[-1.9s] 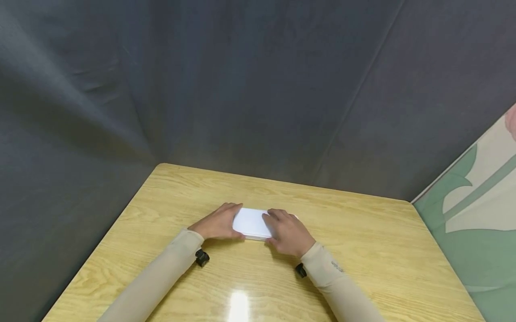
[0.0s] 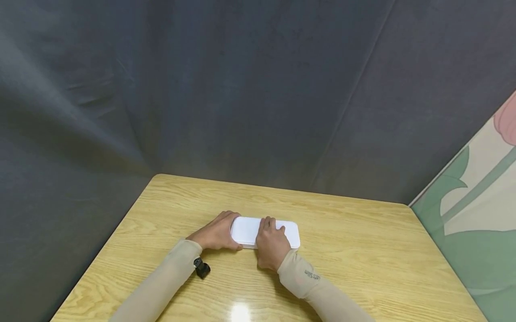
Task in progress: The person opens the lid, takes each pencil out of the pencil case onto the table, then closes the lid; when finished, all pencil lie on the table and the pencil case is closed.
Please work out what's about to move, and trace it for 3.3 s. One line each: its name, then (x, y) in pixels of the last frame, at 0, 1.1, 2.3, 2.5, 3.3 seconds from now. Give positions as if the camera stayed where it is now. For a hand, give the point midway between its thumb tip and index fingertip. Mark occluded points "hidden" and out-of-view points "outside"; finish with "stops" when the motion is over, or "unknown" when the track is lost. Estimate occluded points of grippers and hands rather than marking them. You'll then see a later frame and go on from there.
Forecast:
white pencil case lid: (264, 233) (265, 227) (267, 209) (267, 206) (266, 204)
right hand: (268, 235) (293, 238) (302, 204) (305, 200) (301, 197)

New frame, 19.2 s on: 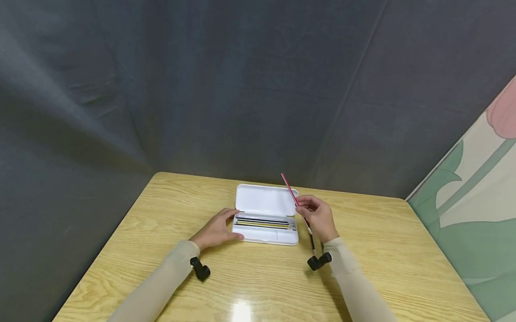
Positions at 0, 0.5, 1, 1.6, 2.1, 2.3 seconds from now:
red pencil: (297, 203) (323, 207) (332, 220) (331, 229) stops
right hand: (302, 204) (327, 207) (336, 217) (335, 225) stops

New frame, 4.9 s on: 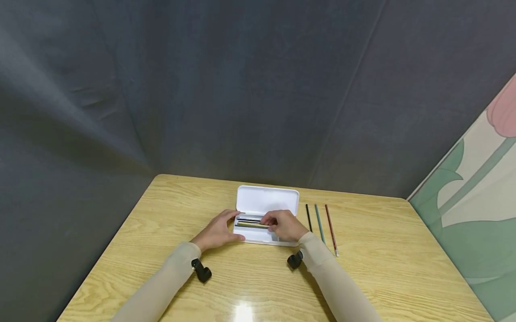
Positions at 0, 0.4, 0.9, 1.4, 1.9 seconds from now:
yellow pencil: (264, 226) (265, 225) (269, 214) (295, 211) (330, 211)
right hand: (270, 227) (271, 227) (274, 214) (298, 207) (334, 204)

